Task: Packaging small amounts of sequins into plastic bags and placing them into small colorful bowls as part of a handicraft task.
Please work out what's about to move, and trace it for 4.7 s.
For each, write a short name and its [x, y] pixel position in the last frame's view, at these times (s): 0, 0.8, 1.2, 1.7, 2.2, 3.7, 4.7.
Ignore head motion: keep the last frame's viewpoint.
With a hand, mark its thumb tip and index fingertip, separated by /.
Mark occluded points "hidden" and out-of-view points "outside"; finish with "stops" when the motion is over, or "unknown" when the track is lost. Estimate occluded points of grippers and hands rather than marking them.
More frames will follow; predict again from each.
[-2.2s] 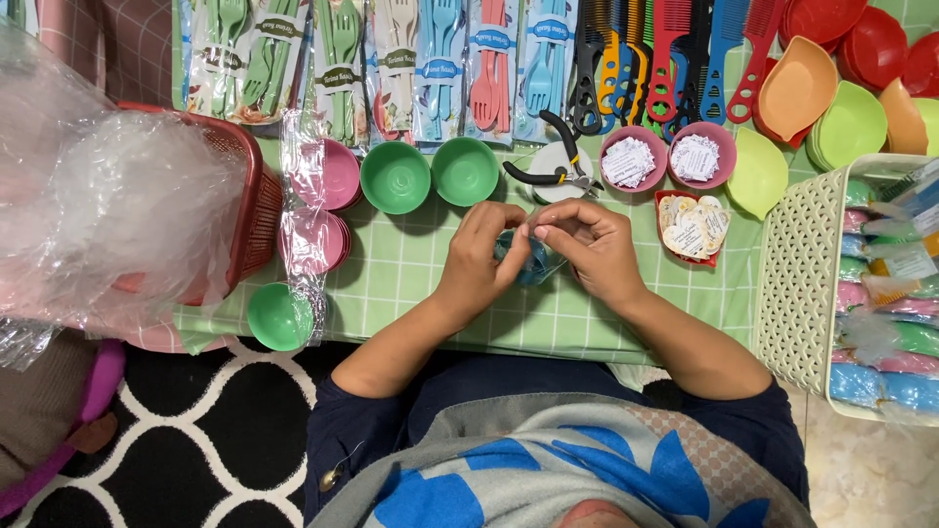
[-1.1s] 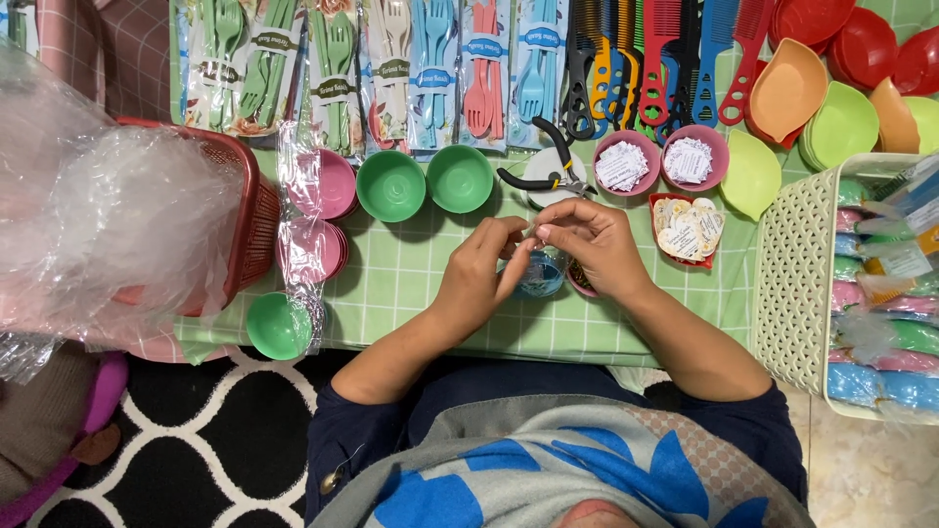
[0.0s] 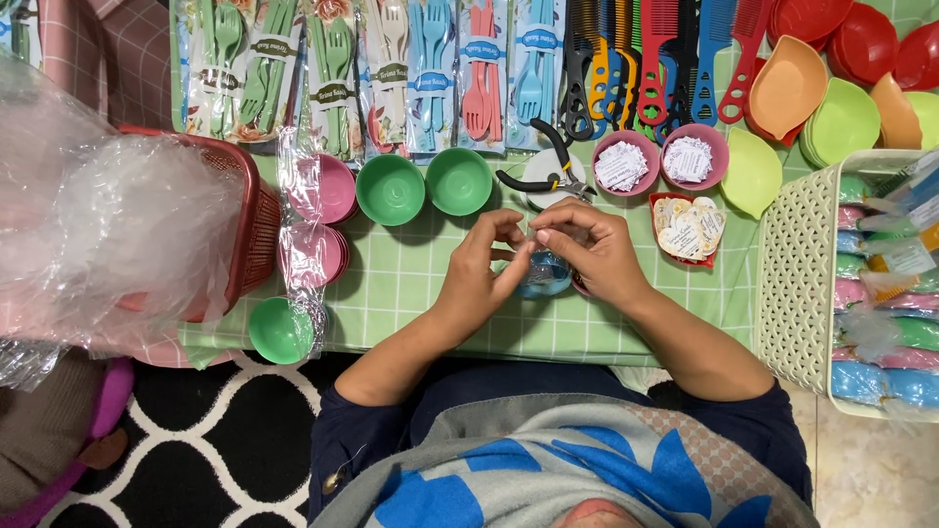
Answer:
small blue bowl in clear plastic bag: [541, 273] [544, 278] [537, 271] [535, 275] [538, 269] [521, 271] [517, 279]
left hand: [527, 247]/[517, 221] [537, 245]/[538, 234] [520, 237]/[526, 230] [527, 243]/[517, 218] [524, 242]/[531, 231] [519, 237]/[527, 231] [530, 237]/[536, 245]
right hand: [539, 232]/[534, 221] [544, 229]/[545, 219] [534, 235]/[537, 211] [536, 232]/[533, 225] [544, 222]/[541, 216] [578, 221]/[558, 219] [555, 245]/[546, 224]

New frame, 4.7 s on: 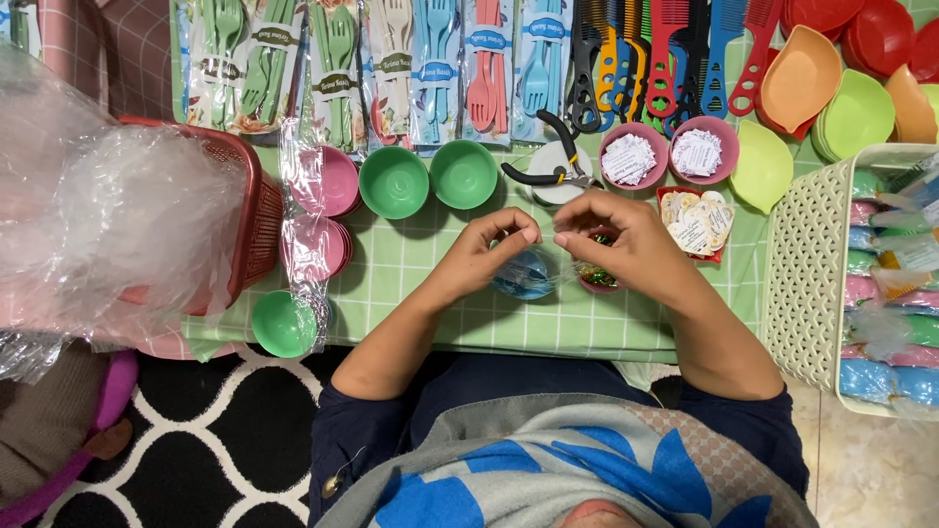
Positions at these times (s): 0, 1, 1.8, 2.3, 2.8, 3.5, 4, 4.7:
right hand: [563, 239]/[553, 217] [560, 241]/[556, 233] [572, 236]/[561, 225] [584, 222]/[564, 225] [581, 223]/[567, 233] [568, 226]/[556, 221] [582, 223]/[564, 222] [571, 227]/[557, 236]

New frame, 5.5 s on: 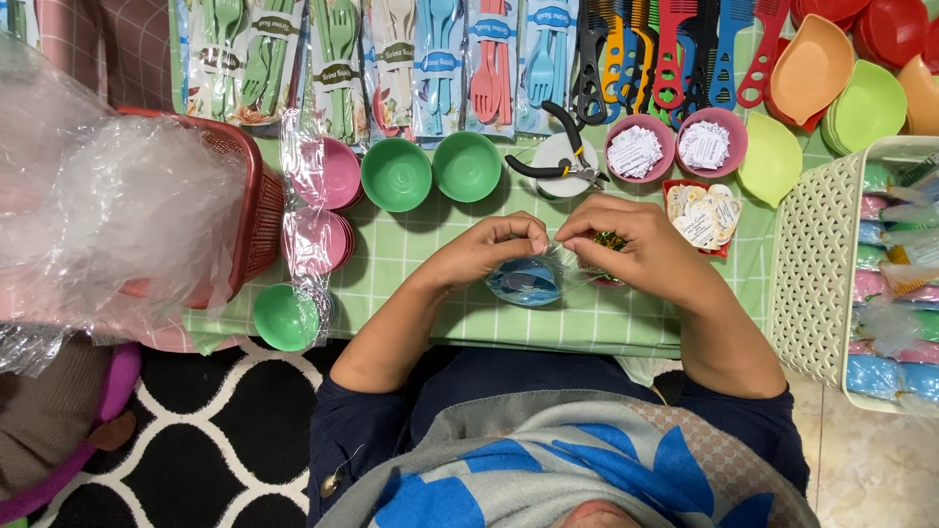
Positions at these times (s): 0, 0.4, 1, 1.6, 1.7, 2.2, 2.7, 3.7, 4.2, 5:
small blue bowl in clear plastic bag: [524, 280] [527, 283] [537, 272] [547, 263] [545, 265] [548, 242] [548, 262] [553, 271] [547, 253] [548, 267]
left hand: [544, 249]/[542, 257] [545, 251]/[545, 256] [546, 243]/[554, 235] [547, 238]/[551, 231] [553, 242]/[554, 232] [525, 223]/[527, 226] [532, 219]/[531, 221] [546, 240]/[545, 226] [532, 227]/[534, 224] [531, 227]/[535, 219]
right hand: [567, 242]/[554, 241] [600, 212]/[570, 211] [567, 242]/[563, 240] [574, 233]/[568, 232] [572, 234]/[566, 234] [551, 237]/[550, 209] [543, 223]/[541, 215] [559, 221]/[556, 209] [552, 224]/[556, 197] [540, 232]/[545, 215]

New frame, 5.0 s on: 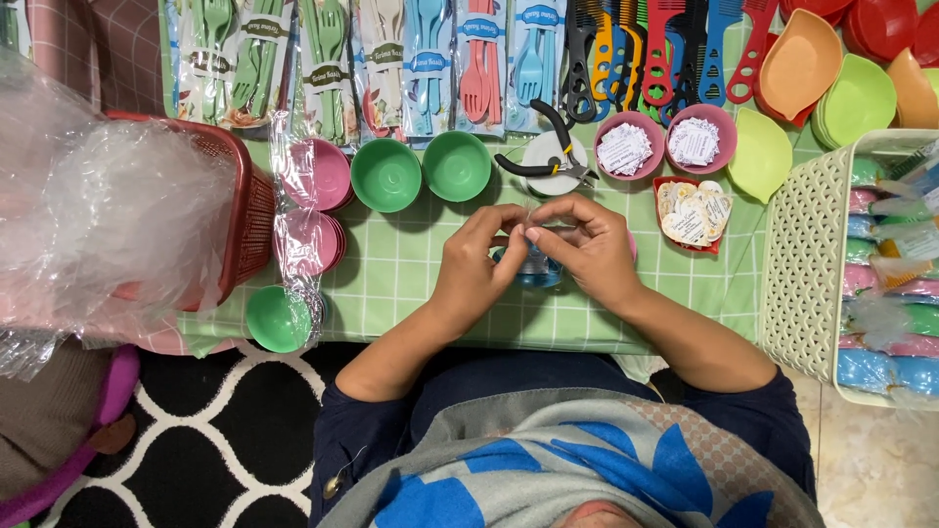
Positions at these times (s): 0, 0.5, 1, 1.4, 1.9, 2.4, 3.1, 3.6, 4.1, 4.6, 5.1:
left hand: [519, 226]/[522, 218] [520, 225]/[521, 218] [525, 228]/[524, 223] [526, 231]/[528, 227] [525, 235]/[527, 223] [534, 241]/[529, 229] [513, 227]/[513, 227] [517, 221]/[522, 219] [523, 235]/[528, 219] [529, 238]/[527, 224] [517, 226]/[513, 224]

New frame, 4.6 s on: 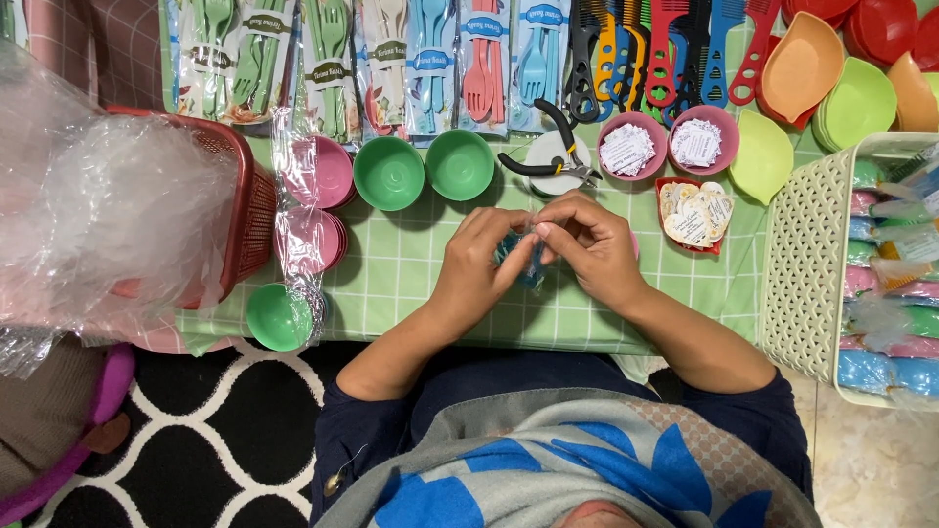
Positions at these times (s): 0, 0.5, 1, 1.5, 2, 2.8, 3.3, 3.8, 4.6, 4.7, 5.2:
small blue bowl in clear plastic bag: [524, 258] [524, 261] [514, 254] [510, 271] [525, 276] [528, 291] [520, 273] [511, 274] [506, 257] stops
left hand: [533, 237]/[531, 223] [521, 225]/[517, 223] [524, 226]/[522, 223] [533, 257]/[529, 242] [520, 252]/[519, 249] [529, 246]/[526, 248] [528, 254]/[546, 241] [533, 231]/[560, 212] [494, 193]/[509, 199] stops
right hand: [540, 224]/[534, 220] [530, 234]/[531, 227] [536, 231]/[529, 224] [543, 245]/[535, 237] [538, 257]/[538, 240] [532, 257]/[533, 262] [549, 250]/[576, 206] [536, 210]/[541, 188] [492, 239]/[523, 177] stops

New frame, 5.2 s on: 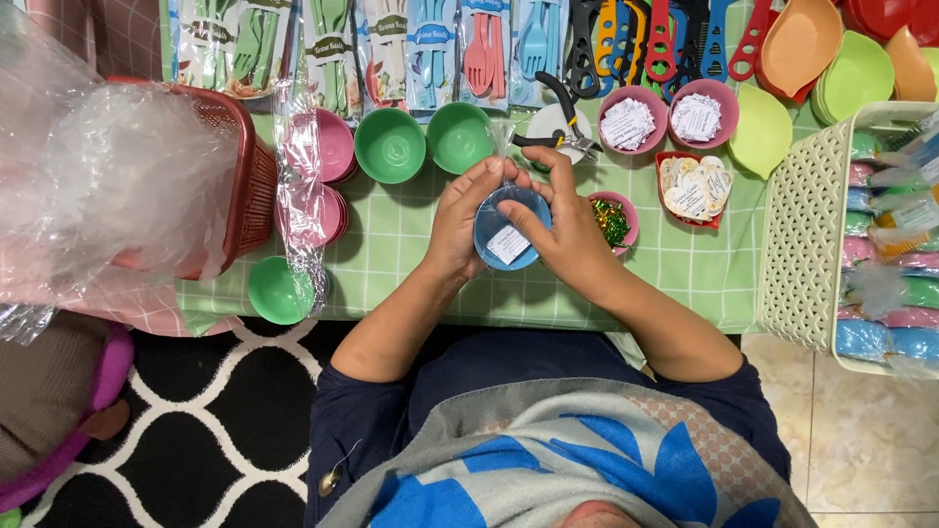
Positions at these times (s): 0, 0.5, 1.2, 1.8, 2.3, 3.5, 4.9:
small blue bowl in clear plastic bag: [512, 227] [501, 226] [515, 238] [520, 238] [515, 233] [492, 219] [540, 250]
gold twist tie: hidden hidden [595, 211] [562, 214] [561, 211] [549, 198] [540, 215]
left hand: [499, 163]/[514, 170] [487, 162]/[503, 172] [530, 184]/[541, 196] [544, 197]/[555, 206] [538, 201]/[550, 208] [516, 200]/[528, 203] [538, 224]/[548, 211]
right hand: [498, 204]/[523, 148] [616, 196]/[616, 191] [601, 211]/[600, 204] [566, 224]/[562, 215] [571, 225]/[565, 209] [568, 207]/[569, 201] [547, 217]/[551, 215]

